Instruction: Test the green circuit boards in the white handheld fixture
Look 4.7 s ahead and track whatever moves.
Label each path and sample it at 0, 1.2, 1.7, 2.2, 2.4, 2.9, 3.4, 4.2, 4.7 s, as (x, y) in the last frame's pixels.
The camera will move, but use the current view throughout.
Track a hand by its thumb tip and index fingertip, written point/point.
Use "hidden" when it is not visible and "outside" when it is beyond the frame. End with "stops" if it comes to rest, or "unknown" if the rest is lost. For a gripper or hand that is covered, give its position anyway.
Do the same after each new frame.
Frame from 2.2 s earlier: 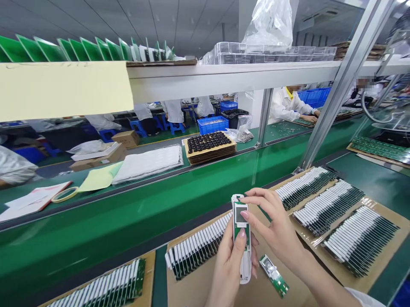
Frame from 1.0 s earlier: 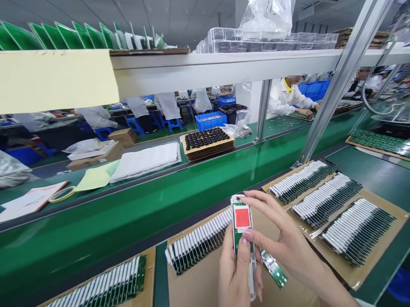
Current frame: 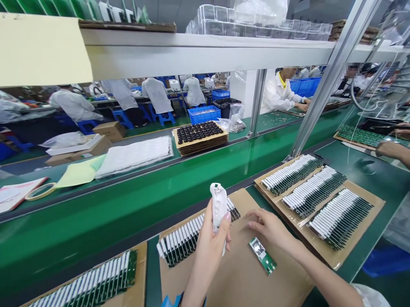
white handheld test fixture: (219, 213) (223, 226) (228, 231) (233, 237) (233, 237) (227, 217) (215, 215) (226, 221) (231, 224)
green circuit board with display: hidden (227, 210) (227, 214) (231, 217) (232, 217) (258, 214) (262, 253) stops
green circuit board with display: hidden hidden hidden hidden hidden (238, 209) (234, 208) (237, 199) (232, 210)
left hand: (231, 212)/(217, 197) (236, 217)/(225, 199) (232, 218)/(227, 206) (236, 222)/(231, 210) (235, 223)/(233, 214) (243, 220)/(222, 199) (226, 212)/(210, 196) (243, 215)/(228, 199) (235, 213)/(231, 200)
right hand: (246, 223)/(244, 218) (234, 198)/(228, 188) (233, 217)/(228, 189) (236, 220)/(232, 190) (237, 219)/(232, 191) (260, 208)/(255, 203) (242, 210)/(237, 203) (240, 190)/(239, 179) (232, 202)/(229, 190)

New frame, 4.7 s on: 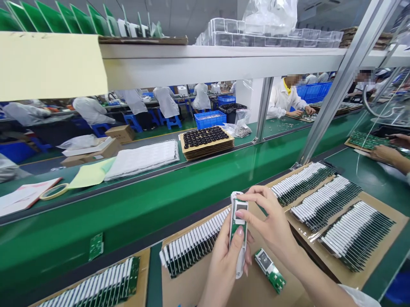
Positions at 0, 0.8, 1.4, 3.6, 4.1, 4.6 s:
white handheld test fixture: (238, 236) (244, 247) (250, 244) hidden hidden hidden
green circuit board with display: (240, 221) (243, 228) (250, 228) hidden hidden hidden
left hand: (243, 225)/(238, 209) (247, 233)/(244, 220) (255, 233)/(250, 218) unknown
right hand: (239, 213)/(237, 200) (253, 223)/(241, 201) (255, 222)/(251, 204) (374, 185)/(368, 188) (360, 183)/(361, 189) (287, 165)/(284, 164)

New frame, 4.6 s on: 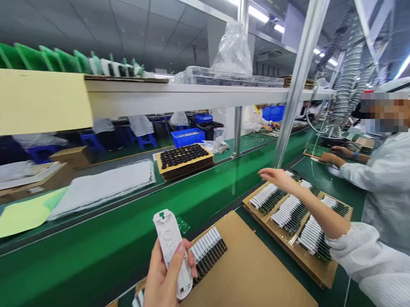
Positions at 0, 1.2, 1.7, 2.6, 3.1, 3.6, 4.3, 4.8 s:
white handheld test fixture: hidden (200, 261) (214, 267) (226, 274) (230, 268) (188, 253) (213, 251) (217, 254)
green circuit board with display: (182, 225) (199, 245) (208, 248) (221, 251) (233, 247) (258, 295) stops
green circuit board with display: hidden hidden hidden hidden hidden hidden (224, 218) (218, 236)
right hand: (263, 177)/(261, 177) (206, 233)/(207, 218) (216, 242)/(209, 222) (226, 255)/(218, 221) (237, 238)/(233, 222) (244, 268)/(238, 261) (231, 209)/(227, 200) (225, 223)/(220, 212)

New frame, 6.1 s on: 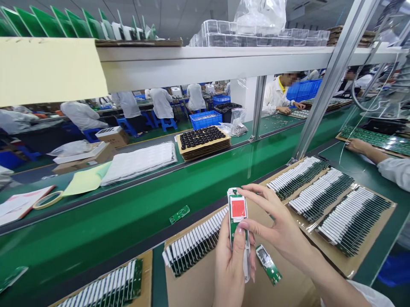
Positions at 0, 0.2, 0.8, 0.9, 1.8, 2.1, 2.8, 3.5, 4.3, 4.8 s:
white handheld test fixture: (240, 236) (239, 234) (206, 219) (203, 219) (205, 223) (218, 224) (231, 233) (236, 237) (214, 220) (219, 223)
green circuit board with display: (238, 218) (240, 216) (267, 261) (267, 262) (267, 267) (267, 267) (267, 267) (267, 267) hidden hidden
green circuit board with display: (179, 214) (179, 214) (179, 214) (183, 209) (210, 178) (224, 207) (229, 218) (236, 220) (270, 267) (270, 267)
left hand: (244, 224)/(240, 216) (244, 221)/(241, 211) (216, 210)/(211, 201) (213, 210)/(208, 202) (219, 217)/(204, 202) (236, 221)/(221, 203) (235, 220)/(233, 208) (241, 223)/(238, 213) (228, 215)/(207, 199) (236, 225)/(217, 200)
right hand: (243, 222)/(239, 193) (244, 215)/(241, 194) (260, 245)/(257, 247) (261, 248)/(257, 249) (219, 178)/(220, 178) (232, 194)/(233, 189) (233, 217)/(229, 193) (238, 223)/(234, 195) (253, 234)/(248, 226) (239, 199)/(236, 194)

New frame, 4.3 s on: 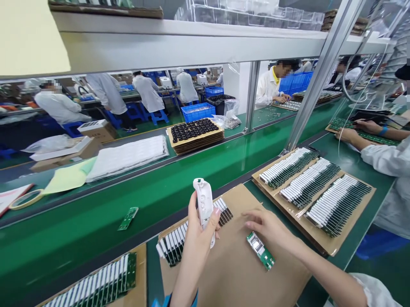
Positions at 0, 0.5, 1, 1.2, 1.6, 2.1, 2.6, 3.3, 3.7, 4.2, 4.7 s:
white handheld test fixture: (205, 211) (210, 214) (219, 217) (221, 217) (224, 221) (227, 223) (201, 220) (169, 216) (177, 215) (205, 217) (217, 226)
green circuit board with display: hidden (231, 197) (220, 204) (221, 205) (222, 205) (225, 207) (259, 232) (254, 260) stops
green circuit board with display: (128, 218) (128, 218) (128, 218) (128, 218) (128, 218) (128, 218) (128, 218) (184, 191) (198, 184) (186, 214) (193, 225)
left hand: (219, 205)/(198, 191) (227, 214)/(208, 192) (228, 207)/(224, 194) (227, 209)/(226, 196) (228, 210)/(230, 203) (232, 212)/(229, 201) unknown
right hand: (244, 223)/(240, 216) (231, 190)/(228, 186) (228, 194)/(222, 183) (228, 194)/(222, 184) (230, 204)/(224, 182) (231, 211)/(226, 183) (253, 220)/(249, 219) (191, 189)/(192, 182) (199, 178)/(202, 173) (210, 199)/(202, 183) (217, 213)/(210, 185)

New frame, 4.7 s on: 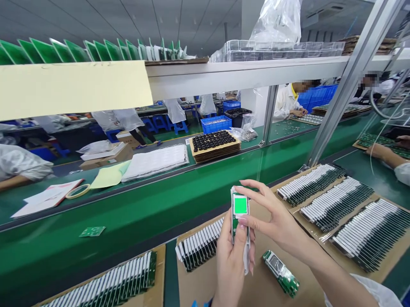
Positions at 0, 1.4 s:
white handheld test fixture: (240, 231) (227, 214)
green circuit board with display: (240, 215) (285, 265)
left hand: (245, 219)/(243, 212) (243, 213)/(228, 197)
right hand: (242, 218)/(236, 191) (274, 260)/(270, 247)

